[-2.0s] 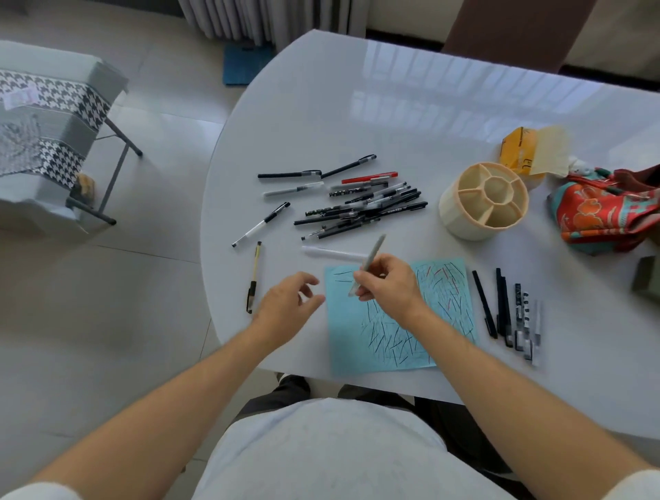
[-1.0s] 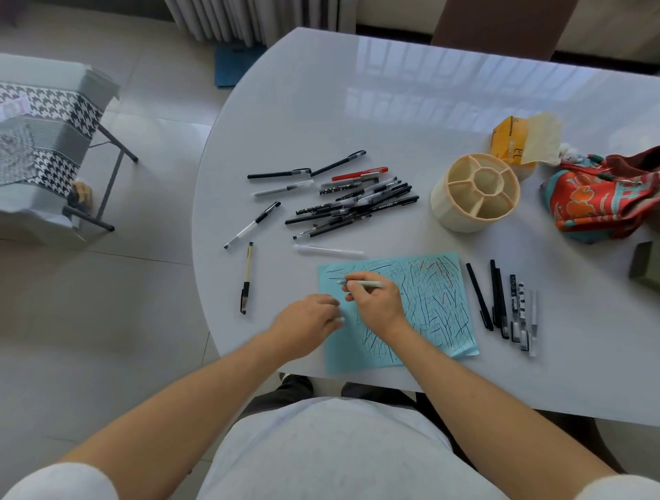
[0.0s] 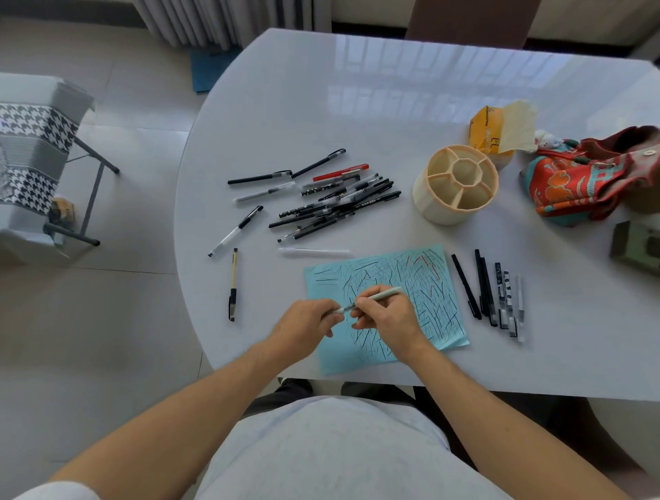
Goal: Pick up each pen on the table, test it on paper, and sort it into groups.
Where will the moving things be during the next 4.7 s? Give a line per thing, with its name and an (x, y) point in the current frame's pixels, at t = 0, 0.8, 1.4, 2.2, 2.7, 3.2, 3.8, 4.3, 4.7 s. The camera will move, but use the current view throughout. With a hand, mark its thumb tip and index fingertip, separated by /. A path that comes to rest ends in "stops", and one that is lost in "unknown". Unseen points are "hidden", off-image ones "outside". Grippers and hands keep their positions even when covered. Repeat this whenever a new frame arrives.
pale green pen: (366, 300) (462, 281) stops
translucent white pen: (315, 252) (315, 252) (309, 251) (361, 296) (355, 288) (375, 287) (362, 297) (360, 296) (325, 291)
left hand: (339, 313)/(337, 323) (325, 312)/(332, 297) (312, 321)/(316, 306) (329, 313)/(322, 325) (318, 317)/(319, 318) (322, 318)/(319, 319) (325, 312)/(321, 325) (331, 310)/(325, 326) (310, 308)/(315, 323)
right hand: (358, 302)/(358, 304) (455, 280)/(458, 280) (331, 250)/(332, 240) (347, 295)/(340, 304) (342, 288)/(335, 286) (362, 287)/(361, 288) (351, 297)/(351, 301) (347, 296)/(347, 300) (314, 294)/(316, 300)

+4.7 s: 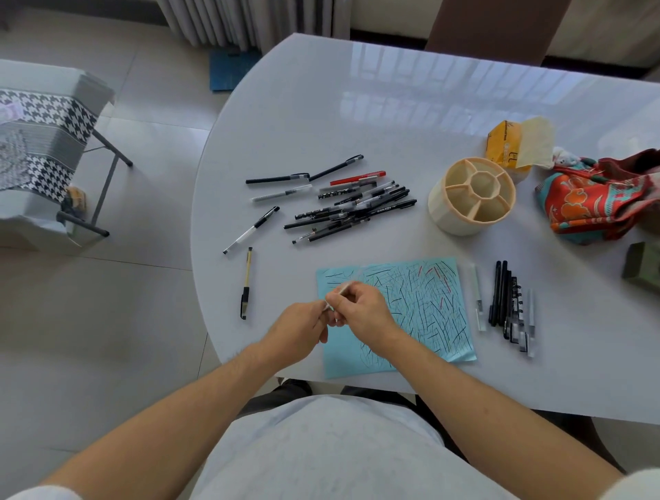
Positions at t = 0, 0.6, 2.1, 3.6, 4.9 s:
translucent white pen: (339, 295) (282, 287) stops
black pen with clear cap: (338, 229) (339, 236) (379, 299) (454, 313) (502, 293)
left hand: (323, 311)/(328, 326) (265, 305)/(255, 312) (344, 316)/(338, 328) (355, 324)/(352, 327) (375, 311)/(373, 299)
right hand: (328, 298)/(330, 303) (358, 237)/(349, 230) (380, 292)/(375, 298) (439, 300)/(432, 306) (470, 287)/(474, 298)

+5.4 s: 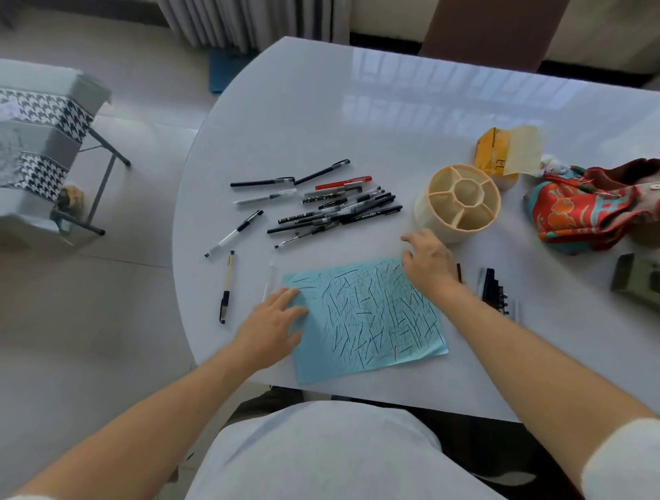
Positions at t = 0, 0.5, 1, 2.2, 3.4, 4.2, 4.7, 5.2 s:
black pen: (373, 213) (376, 233) (357, 306) (356, 301) (447, 292) stops
black pen: (367, 207) (367, 207) (367, 207) (367, 207) (367, 207) (367, 220) (375, 277) (356, 292)
left hand: (300, 330)/(305, 308) (307, 323)/(312, 299) (329, 317)/(324, 323) (306, 327)/(302, 325) (310, 321)/(315, 309) (298, 331)/(310, 322) (323, 317)/(327, 300) (318, 304)/(310, 313)
right hand: (410, 250)/(405, 238) (381, 238)/(378, 231) (353, 302)/(347, 311) (353, 299)/(348, 299) (442, 284)/(449, 277) (379, 221)/(371, 213) (374, 276)/(373, 272) (351, 288)/(347, 298)

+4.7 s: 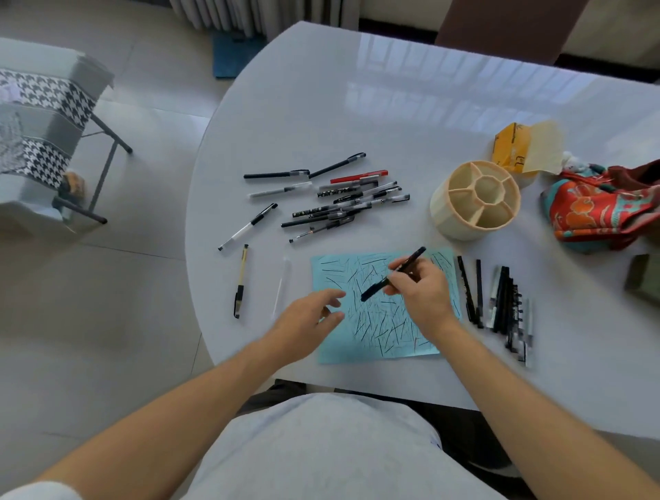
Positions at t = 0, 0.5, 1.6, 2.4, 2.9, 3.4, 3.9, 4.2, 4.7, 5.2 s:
black pen: (393, 274) (373, 289) (384, 269) (430, 289) (440, 295) (429, 299) (470, 289) (472, 283) (461, 285) (461, 285)
clear pen with black grip and cap: (322, 229) (322, 229) (322, 229) (322, 229) (322, 229) (322, 229) (322, 229) (322, 229) (324, 232) (362, 284)
left hand: (341, 313)/(344, 297) (335, 300)/(326, 309) (329, 307)/(327, 303) (357, 303)/(345, 315) (369, 307)/(363, 310) (379, 304)/(369, 314) (336, 318)/(338, 303) (322, 329)/(329, 307) (313, 327)/(320, 305) (338, 309)/(338, 306)
right hand: (392, 274)/(391, 269) (369, 285)/(365, 295) (377, 266)/(374, 269) (410, 278)/(405, 284) (413, 283)/(410, 288) (402, 289)/(398, 295) (454, 281)/(460, 284) (464, 276)/(466, 270) (342, 233)/(333, 230) (353, 288)/(352, 288)

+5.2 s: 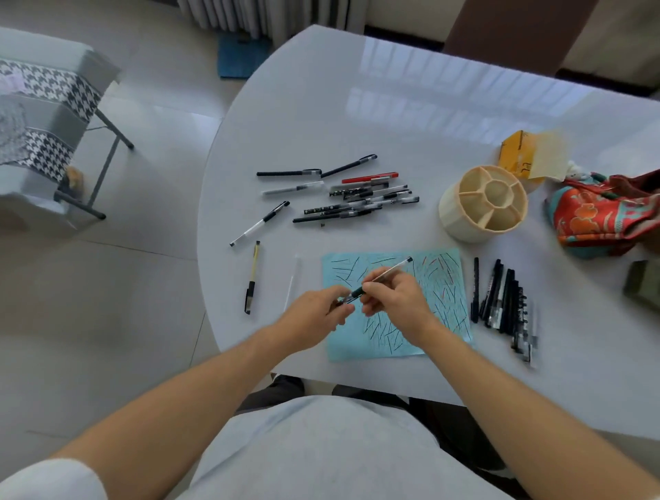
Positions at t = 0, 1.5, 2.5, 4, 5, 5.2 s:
clear pen with black grip and cap: (375, 281) (390, 307) (475, 282) (471, 286) stops
black pen with clear cap: (326, 216) (326, 216) (326, 216) (335, 217) (385, 289) (366, 291)
left hand: (351, 306)/(350, 304) (352, 320)/(348, 320) (360, 325)/(364, 312) (313, 332)/(326, 320) (327, 320)/(323, 324) (333, 329)/(329, 330)
right hand: (366, 286)/(365, 285) (385, 306)/(383, 307) (468, 275)/(477, 283) (342, 221)/(343, 218) (375, 288)/(370, 290) (355, 293)/(348, 291)

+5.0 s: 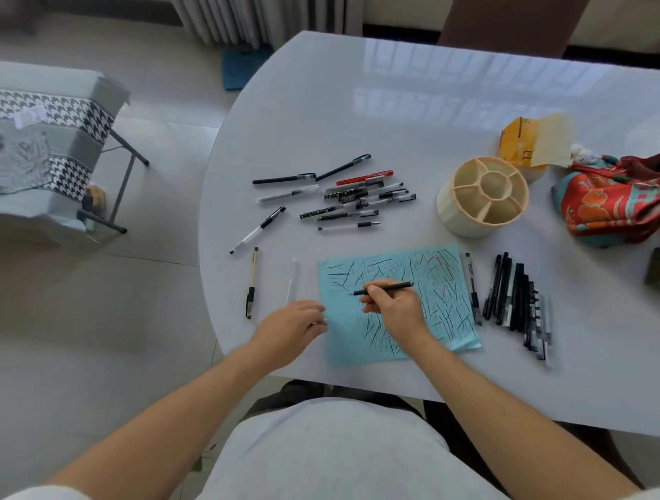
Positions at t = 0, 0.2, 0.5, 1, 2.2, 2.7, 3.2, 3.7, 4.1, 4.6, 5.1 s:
black pen with clear cap: (383, 289) (363, 292) (378, 289) (382, 299) (282, 286) (280, 291) stops
capless clear pen with black grip: (350, 226) (350, 226) (350, 226) (350, 226) (353, 220) (371, 290) (429, 286) (488, 276) (484, 278) (478, 280) (471, 283)
black gel pen with clip: (348, 215) (348, 215) (348, 215) (348, 215) (348, 215) (348, 215) (348, 215) (348, 215) (348, 215) (350, 222) (369, 286)
left hand: (325, 322)/(321, 326) (331, 330)/(329, 332) (331, 328)/(327, 330) (343, 320)/(339, 328) (276, 306)/(261, 318) (334, 328)/(334, 308) (332, 324)/(335, 306) (330, 325)/(332, 308) (327, 325)/(333, 308) (320, 329)/(334, 308) (342, 313)/(343, 311)
right hand: (372, 289)/(366, 291) (352, 294)/(345, 293) (366, 291)/(362, 293) (372, 301)/(371, 302) (367, 230)/(360, 224) (359, 295)/(353, 292) (414, 285)/(409, 288) (474, 282)/(484, 273) (460, 271)/(459, 267) (367, 221)/(358, 218) (357, 288)/(357, 291)

